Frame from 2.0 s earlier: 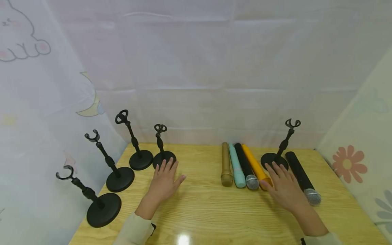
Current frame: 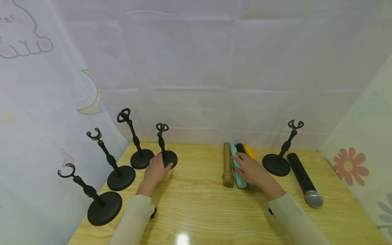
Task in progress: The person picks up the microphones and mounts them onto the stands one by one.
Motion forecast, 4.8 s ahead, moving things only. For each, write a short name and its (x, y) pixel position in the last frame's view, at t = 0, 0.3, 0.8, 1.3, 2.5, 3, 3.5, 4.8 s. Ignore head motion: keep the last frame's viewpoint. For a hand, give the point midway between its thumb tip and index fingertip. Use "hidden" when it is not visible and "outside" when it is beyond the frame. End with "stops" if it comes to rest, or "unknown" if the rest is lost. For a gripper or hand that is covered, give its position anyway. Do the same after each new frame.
gold microphone: (227, 165) (227, 165) (227, 165) (227, 167) (223, 168) (224, 158) (235, 148) (234, 149)
black microphone stand: (162, 146) (162, 146) (163, 147) (162, 147) (164, 149) (166, 152) (169, 155) (188, 170)
left hand: (169, 159) (169, 158) (169, 158) (170, 158) (172, 161) (174, 163) (177, 165) (194, 184)
right hand: (238, 164) (236, 162) (233, 163) (231, 167) (225, 165) (228, 157) (229, 151) (229, 156)

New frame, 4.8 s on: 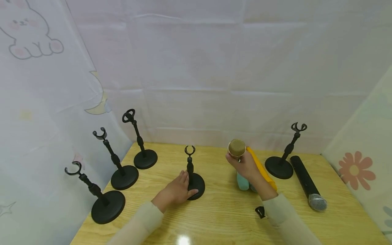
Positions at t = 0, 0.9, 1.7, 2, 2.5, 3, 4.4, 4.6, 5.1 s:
gold microphone: (237, 150) (238, 152) (239, 155) (239, 158) (233, 164) (234, 168) (237, 173) (237, 173) (242, 172)
black microphone stand: (190, 171) (207, 187) (218, 195) (221, 197) (224, 200) (227, 202) stops
left hand: (197, 185) (212, 200) (223, 208) (226, 209) (229, 212) (233, 213) stops
right hand: (232, 157) (229, 160) (228, 162) (228, 164) (227, 165) (226, 170) (225, 173) (225, 173) (230, 169)

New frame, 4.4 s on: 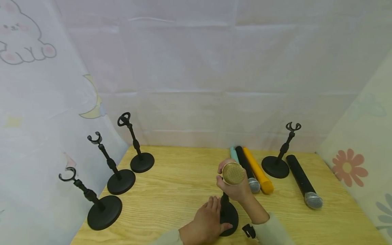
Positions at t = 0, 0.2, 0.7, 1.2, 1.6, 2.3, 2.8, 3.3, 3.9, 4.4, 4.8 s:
gold microphone: (233, 174) (233, 173) (238, 173) (236, 171) (232, 170) (231, 170) (230, 179) (230, 185) stops
right hand: (222, 174) (222, 174) (227, 170) (228, 169) (225, 171) (221, 177) stops

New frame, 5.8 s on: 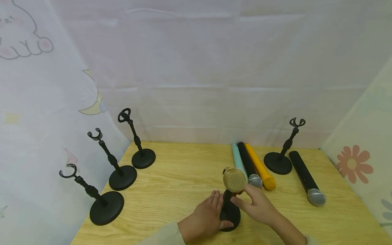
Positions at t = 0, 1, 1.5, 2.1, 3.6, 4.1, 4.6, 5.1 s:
gold microphone: (234, 180) (234, 180) (232, 179) (235, 178) (225, 170) (213, 161) (204, 149) (196, 140)
black microphone stand: (227, 201) (227, 200) (227, 200) (227, 200) (219, 193) (210, 185) (203, 175) (198, 165)
left hand: (233, 211) (233, 212) (233, 211) (231, 211) (221, 207) (213, 199) (207, 188) (202, 178)
right hand: (235, 194) (228, 198) (227, 197) (232, 208) (226, 210) (218, 200) (211, 189) (205, 180)

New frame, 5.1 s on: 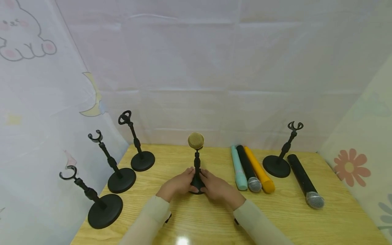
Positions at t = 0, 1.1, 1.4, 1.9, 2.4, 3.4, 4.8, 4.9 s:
gold microphone: (196, 142) (188, 127) (187, 125) stops
black microphone stand: (197, 167) (189, 152) stops
left hand: (201, 181) (194, 165) (193, 163) (194, 163) (176, 163) (148, 164) (149, 159) (150, 160)
right hand: (205, 182) (195, 165) (195, 164) (195, 164) (213, 164) (242, 170) (236, 170) (235, 171)

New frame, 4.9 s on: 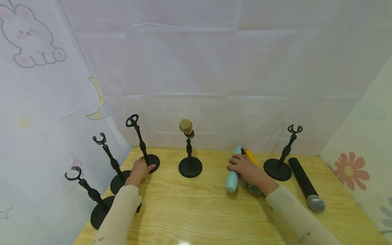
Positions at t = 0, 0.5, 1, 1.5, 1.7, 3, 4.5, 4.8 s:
light blue microphone: (235, 170) (237, 170) (236, 173) (236, 168) (237, 167) (246, 162) (250, 160) (252, 155)
black microphone stand: (143, 146) (146, 149) (152, 155) (157, 162) (160, 165) (183, 179) (214, 189) (218, 192)
left hand: (152, 162) (155, 165) (160, 172) (165, 181) (167, 184) (188, 200) (216, 210) (220, 212)
right hand: (236, 173) (236, 173) (235, 174) (236, 171) (237, 170) (242, 167) (240, 164) (237, 159)

